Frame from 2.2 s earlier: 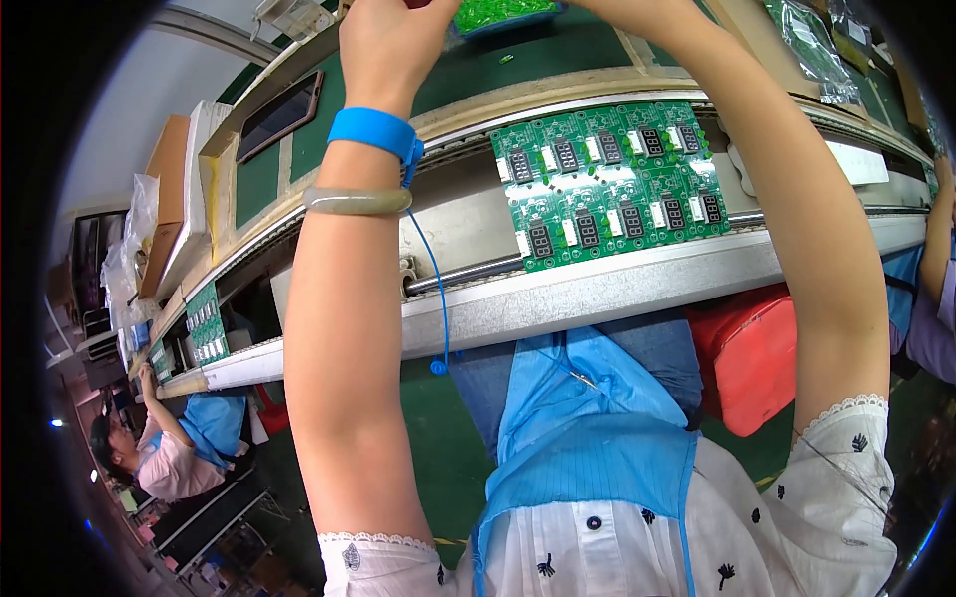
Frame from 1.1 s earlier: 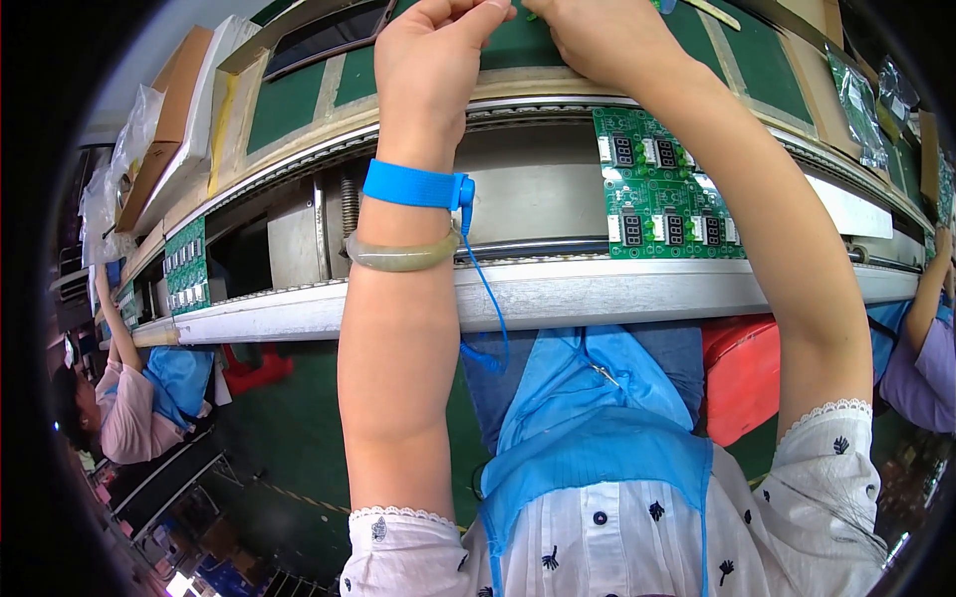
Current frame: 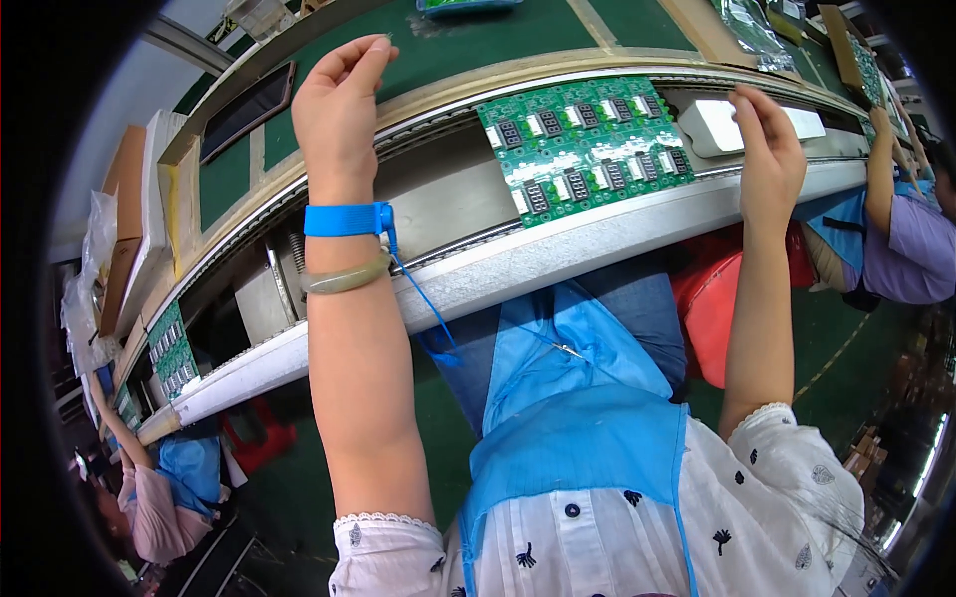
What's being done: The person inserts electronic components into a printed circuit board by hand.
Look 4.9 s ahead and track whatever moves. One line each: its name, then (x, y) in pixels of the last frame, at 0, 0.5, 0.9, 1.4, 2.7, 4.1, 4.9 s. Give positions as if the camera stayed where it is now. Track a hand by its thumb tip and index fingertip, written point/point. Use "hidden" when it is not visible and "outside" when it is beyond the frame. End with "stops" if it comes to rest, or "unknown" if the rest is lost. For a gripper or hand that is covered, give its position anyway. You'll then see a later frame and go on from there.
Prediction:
small green LED: (388, 39) (373, 121) hidden hidden (439, 232) (454, 234) (454, 233)
small green LED: hidden hidden hidden hidden (692, 172) (600, 198) (597, 199)
left hand: (383, 39)/(383, 37) (362, 125)/(366, 119) (422, 212)/(417, 209) (426, 216)/(422, 217) (434, 236)/(429, 232) (447, 238)/(441, 234) (450, 236)/(445, 234)
right hand: (736, 99)/(731, 83) (732, 124)/(732, 111) (729, 124)/(728, 112) (728, 134)/(731, 123) (696, 184)/(692, 160) (616, 200)/(612, 190) (616, 198)/(610, 186)

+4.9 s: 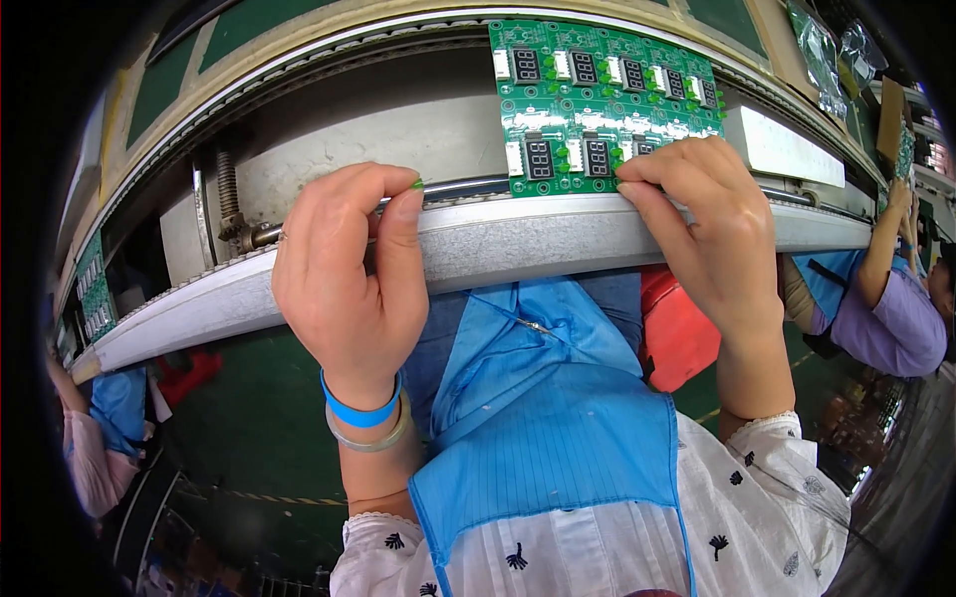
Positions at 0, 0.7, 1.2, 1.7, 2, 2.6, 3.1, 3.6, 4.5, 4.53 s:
small green LED: (418, 184) (592, 283) (624, 306) (545, 192) (551, 185) (556, 182) (592, 227) (613, 287) (547, 181) (547, 181)
left hand: (411, 187)/(404, 183) (572, 287)/(577, 273) (605, 313)/(615, 296) (519, 206)/(528, 189) (529, 196)/(533, 179) (534, 188)/(545, 183) (571, 231)/(585, 216) (591, 291)/(607, 274) (524, 194)/(538, 180) (525, 193)/(540, 182)
right hand: (640, 187)/(639, 171) (602, 300)/(611, 275) (635, 309)/(640, 299) (720, 170)/(719, 162) (715, 169)/(716, 158) (720, 174)/(723, 165) (661, 219)/(677, 194) (620, 290)/(641, 275) (682, 186)/(694, 171) (682, 186)/(694, 171)

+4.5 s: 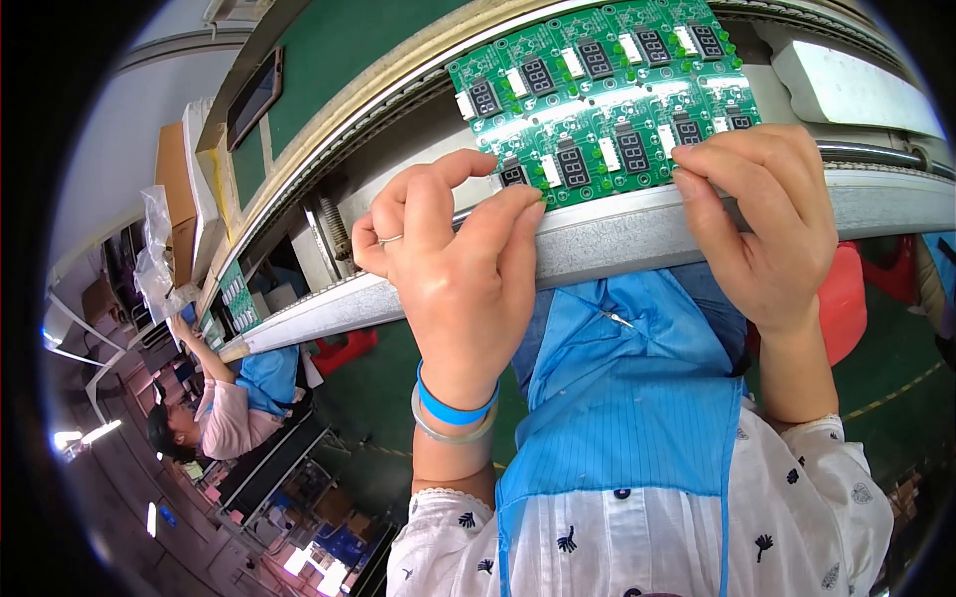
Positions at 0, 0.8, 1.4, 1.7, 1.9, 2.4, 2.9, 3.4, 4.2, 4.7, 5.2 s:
green circuit board panel with digit displays: (609, 104) (609, 104) (609, 104) (609, 104) (604, 85) (680, 65) (863, 82) hidden hidden hidden hidden
green circuit board panel with digit displays: (237, 298) (237, 298) (237, 298) (237, 298) (237, 298) (237, 298) (237, 298) (237, 298) (237, 298) (233, 292) (262, 274)
left hand: (526, 213)/(529, 203) (526, 209)/(529, 198) (522, 211)/(519, 208) (395, 218)/(415, 217) (381, 224)/(403, 219) (402, 208)/(414, 206) (404, 201)/(412, 209) (408, 198)/(417, 209) (464, 209)/(459, 219) (240, 281)/(244, 286) (266, 275)/(265, 278)
right hand: (694, 171)/(690, 153) (693, 173)/(692, 155) (758, 165)/(765, 144) (647, 178)/(646, 138) (450, 261)/(456, 205) (498, 215)/(549, 168) (752, 95)/(786, 105) (888, 83)/(896, 104) unknown

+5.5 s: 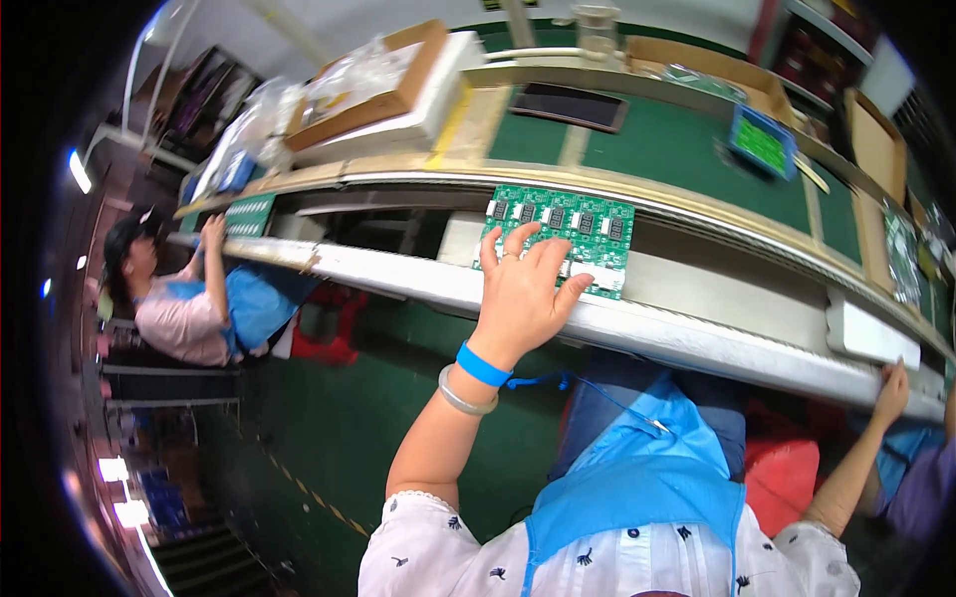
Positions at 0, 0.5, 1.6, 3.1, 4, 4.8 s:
green circuit board panel with digit displays: (557, 240) (750, 292) stops
small green LED: hidden hidden hidden hidden (716, 203) (726, 221)
left hand: (586, 276)/(566, 249) (762, 362)/(774, 312) (753, 134)/(750, 128) (698, 206)/(701, 200) (711, 204)/(709, 196) (722, 222)/(724, 214)
right hand: (900, 362)/(888, 372) (889, 353)/(882, 352) (766, 136)/(766, 137) (755, 218)/(750, 211) (766, 220)/(757, 210) (757, 233)/(750, 223)

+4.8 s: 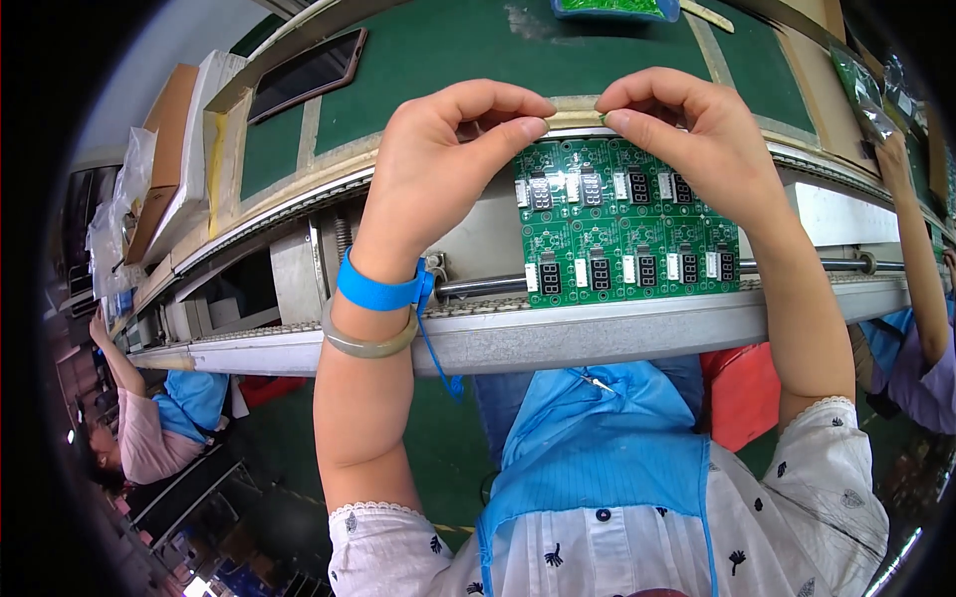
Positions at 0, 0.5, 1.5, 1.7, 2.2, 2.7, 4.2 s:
small green LED: (547, 121) (559, 133) (562, 166) (562, 168) stops
small green LED: (602, 118) (593, 127) (592, 138) (594, 138) (608, 168) (604, 177) (621, 146)
left hand: (536, 126)/(542, 110) (546, 142)/(550, 125) (539, 170)/(547, 156) (539, 170)/(545, 155) (537, 176)/(539, 160) (552, 177)/(548, 167) (537, 178)/(539, 163)
right hand: (612, 120)/(598, 106) (606, 132)/(599, 119) (610, 141)/(604, 128) (610, 140)/(604, 129) (622, 169)/(620, 156) (625, 179)/(623, 169) (640, 147)/(650, 144)

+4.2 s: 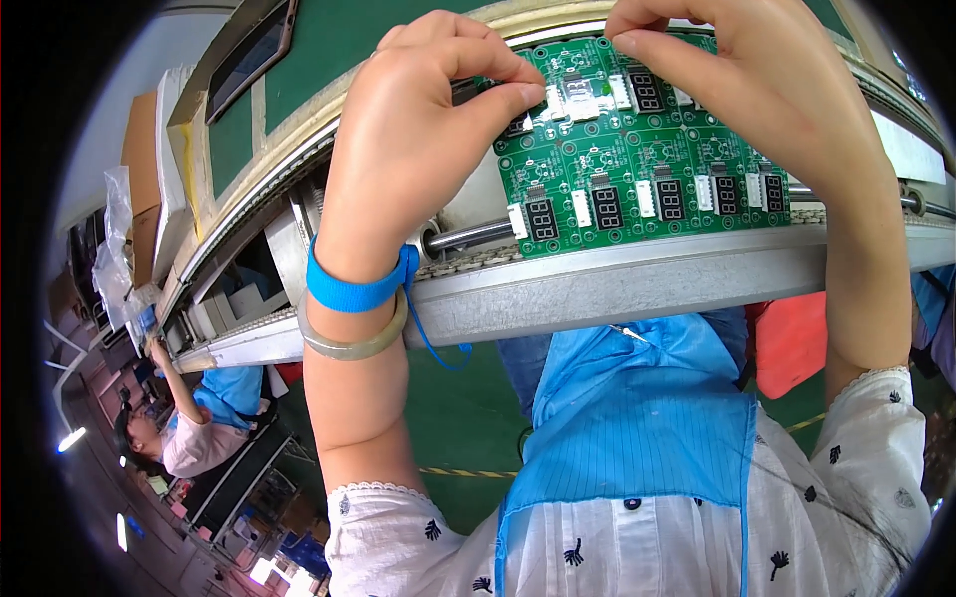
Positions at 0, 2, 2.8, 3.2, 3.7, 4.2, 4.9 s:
small green LED: hidden hidden hidden outside (664, 25) (679, 37) (678, 43)
small green LED: hidden hidden (730, 16) (747, 33) (743, 75) (715, 77) (709, 76)

